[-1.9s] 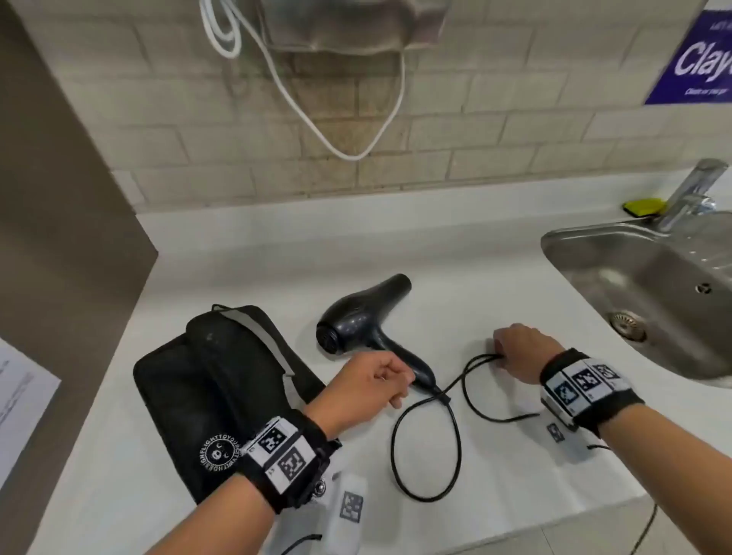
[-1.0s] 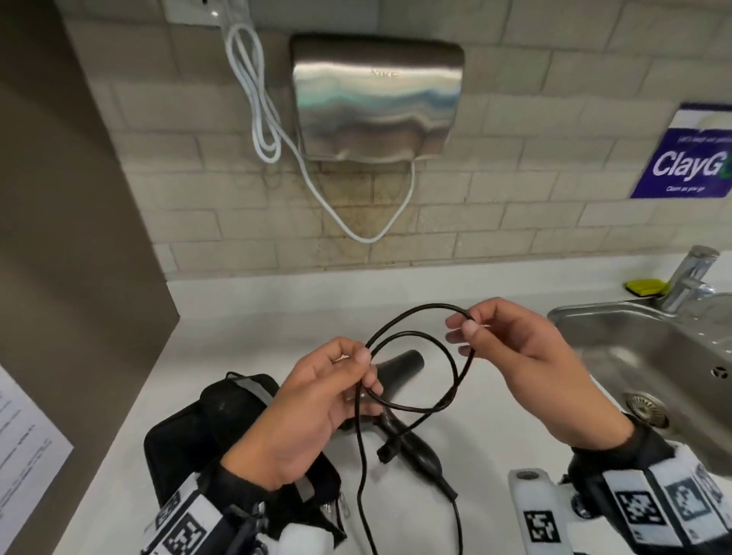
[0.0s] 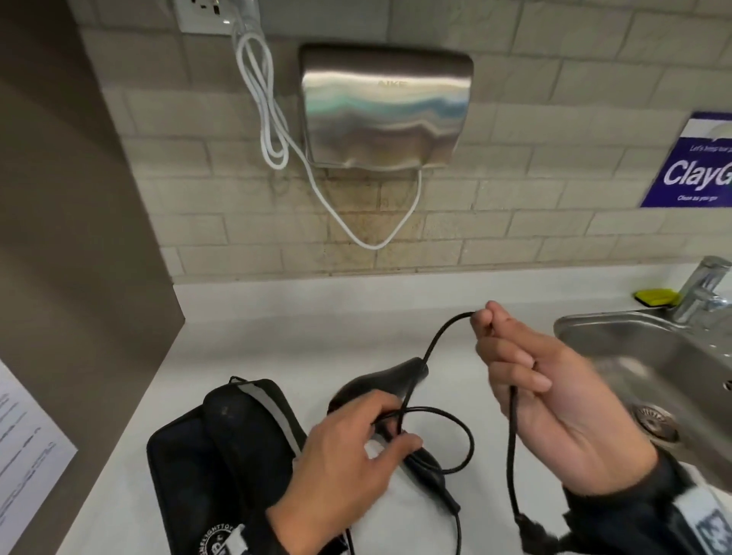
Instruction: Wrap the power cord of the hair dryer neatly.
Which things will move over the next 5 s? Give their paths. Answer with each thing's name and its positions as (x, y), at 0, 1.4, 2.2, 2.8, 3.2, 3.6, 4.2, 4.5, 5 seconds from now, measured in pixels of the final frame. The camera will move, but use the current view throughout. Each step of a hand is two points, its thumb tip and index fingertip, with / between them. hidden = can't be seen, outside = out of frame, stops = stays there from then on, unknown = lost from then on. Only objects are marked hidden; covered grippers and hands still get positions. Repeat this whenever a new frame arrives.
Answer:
black hair dryer: (380, 389) (371, 401) (354, 428) (330, 446) (337, 453) (328, 465) (329, 460) (332, 477) (329, 477)
black power cord with plug: (440, 400) (503, 299) (390, 289) (357, 342) (358, 337) (364, 337) (342, 365) (369, 354) (356, 335)
left hand: (423, 441)/(411, 412) (374, 425)/(339, 458) (362, 283)/(354, 334) (308, 309)/(327, 304) (361, 321)/(388, 316) (340, 308)/(360, 333) (338, 313)/(356, 310) (358, 331)/(392, 331) (316, 314)/(337, 325)
right hand: (497, 318)/(497, 306) (702, 201)/(638, 227) (399, 298)/(385, 311) (351, 397)/(358, 377) (363, 364)/(353, 366) (364, 311)/(371, 323) (386, 442)/(371, 425) (393, 329)/(378, 331) (408, 359)/(415, 385)

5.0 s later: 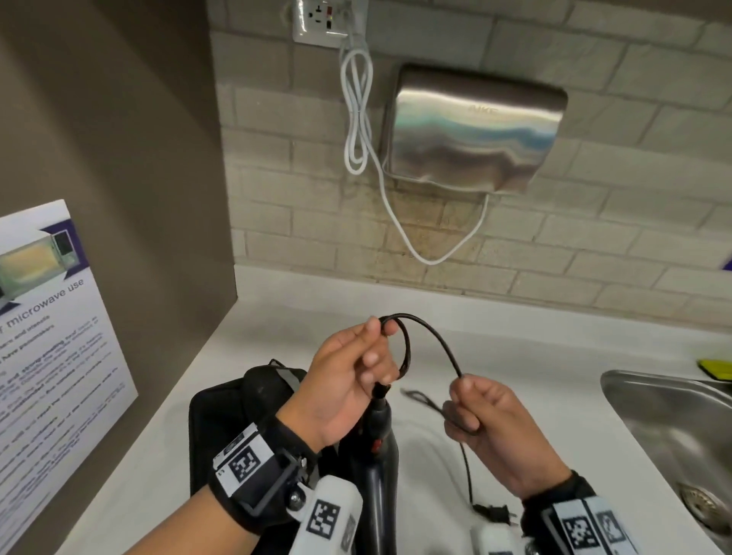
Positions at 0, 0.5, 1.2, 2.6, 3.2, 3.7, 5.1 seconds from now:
black hair dryer: (373, 471) (370, 466) (378, 474) (376, 480) (380, 477) (384, 484) (378, 475)
black power cord with plug: (414, 343) (406, 331) (413, 367) (414, 377) (417, 378) (437, 394) (412, 367)
left hand: (380, 316)/(397, 331) (354, 307)/(377, 312) (415, 353)/(437, 331) (416, 364)/(424, 382) (396, 370)/(408, 391) (415, 379)/(414, 409) (390, 346)/(407, 370)
right hand: (462, 377)/(462, 404) (483, 368)/(481, 381) (433, 415)/(429, 413) (421, 361)/(409, 347) (441, 353)/(436, 390) (470, 342)/(465, 337) (413, 385)/(407, 381)

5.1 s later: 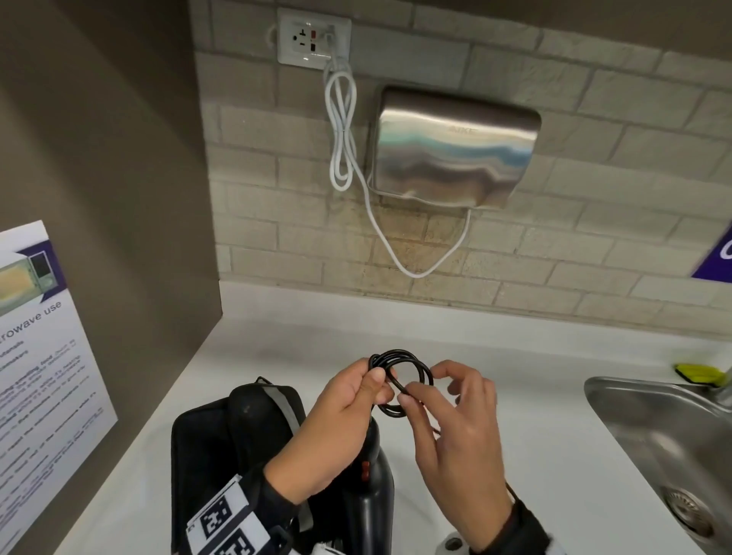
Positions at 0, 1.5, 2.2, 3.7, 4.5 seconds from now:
black hair dryer: (368, 494) (363, 492) (369, 489) (367, 478) (367, 484)
black power cord with plug: (400, 382) (385, 382) (397, 392) (395, 386) (400, 386)
left hand: (378, 362)/(395, 386) (372, 363)/(382, 358) (390, 372)/(393, 384) (382, 365)/(392, 395) (388, 368)/(394, 388)
right hand: (402, 400)/(395, 397) (601, 420)/(544, 427) (405, 400)/(401, 397) (399, 399)/(397, 388) (586, 416)/(540, 417)

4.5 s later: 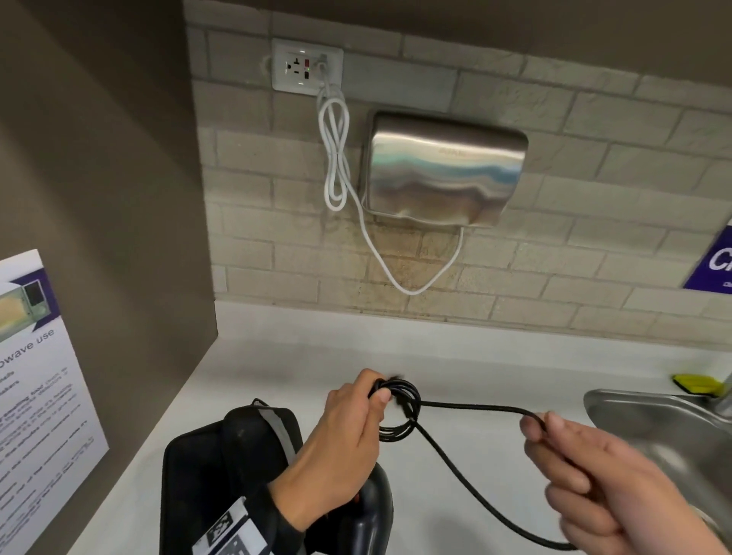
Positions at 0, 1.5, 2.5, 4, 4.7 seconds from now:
black hair dryer: (366, 513) (377, 523) (382, 512) (387, 505) (389, 509)
black power cord with plug: (397, 410) (408, 438) (400, 429) (408, 401) (414, 406)
left hand: (385, 390)/(391, 410) (412, 422)/(409, 424) (405, 402)/(417, 408) (395, 378)/(406, 381) (401, 388)/(411, 384)
right hand: (582, 440)/(538, 439) (420, 386)/(413, 393) (402, 444)/(411, 422) (512, 426)/(485, 433) (609, 415)/(562, 402)

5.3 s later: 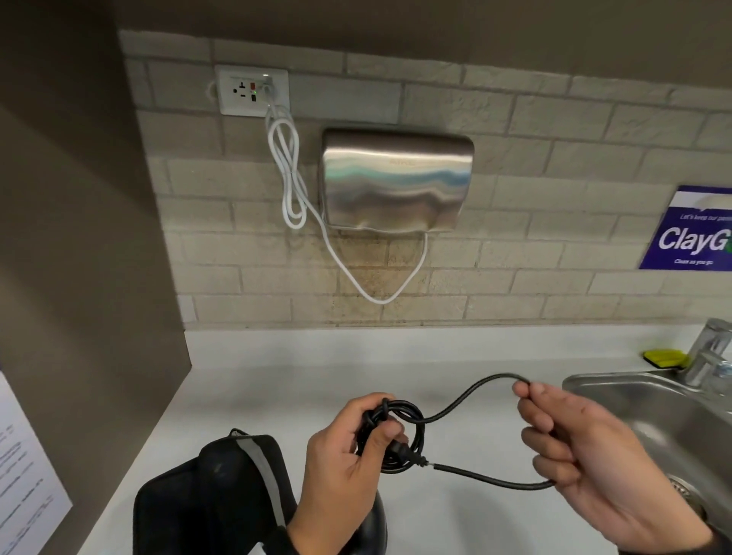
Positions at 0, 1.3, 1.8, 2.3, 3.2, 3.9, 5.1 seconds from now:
black hair dryer: (371, 532) (374, 526) hidden hidden (363, 506) (361, 504) (353, 505)
black power cord with plug: (397, 436) (392, 422) (412, 438) (403, 436) (385, 429) (378, 417) (377, 416)
left hand: (396, 424)/(396, 402) (387, 399)/(395, 402) (425, 431)/(422, 421) (408, 417)/(403, 421) (386, 402)/(398, 399) (371, 393)/(384, 386) (372, 397)/(376, 377)
right hand: (530, 388)/(515, 392) (416, 455)/(422, 447) (427, 377)/(424, 396) (414, 383)/(407, 399) (394, 450)/(398, 438) (381, 430)/(385, 428) (459, 410)/(475, 446)

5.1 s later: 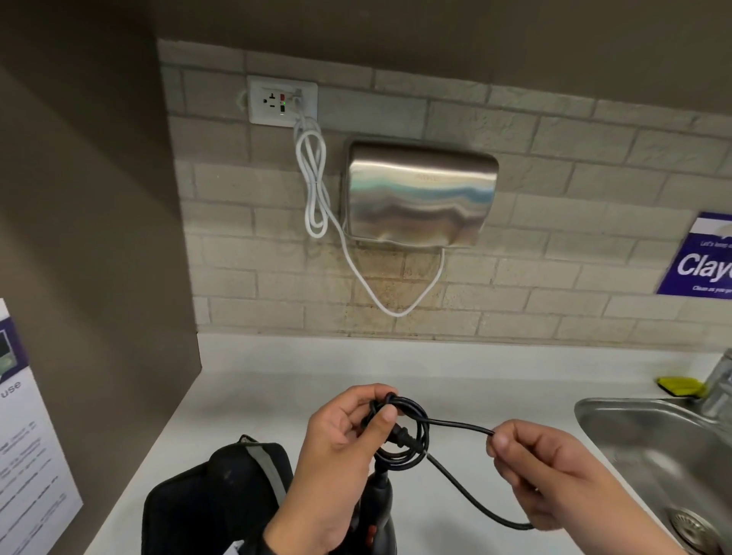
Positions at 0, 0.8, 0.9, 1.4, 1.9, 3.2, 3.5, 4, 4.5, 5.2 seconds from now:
black hair dryer: (375, 524) (378, 532) (383, 542) hidden hidden (395, 521) (394, 530) (382, 527) (389, 546) (402, 535)
black power cord with plug: (400, 433) (399, 435) (404, 439) (412, 456) (400, 451) (406, 442) (410, 448) (397, 432) (411, 456) (415, 462)
left hand: (396, 413)/(400, 392) (409, 428)/(411, 393) (422, 444)/(419, 406) (426, 434)/(424, 431) (409, 421)/(409, 421) (395, 406)/(401, 409) (408, 403)/(406, 409) (397, 403)/(404, 382) (410, 420)/(428, 422) (435, 448)/(431, 429)
right hand: (484, 432)/(501, 470) (490, 411)/(488, 428) (492, 404)/(490, 422) (482, 371)/(466, 377) (436, 439)/(402, 436) (420, 451)/(419, 451) (464, 447)/(469, 482) (570, 449)/(535, 457) (460, 500)/(456, 466) (449, 420)/(449, 418)

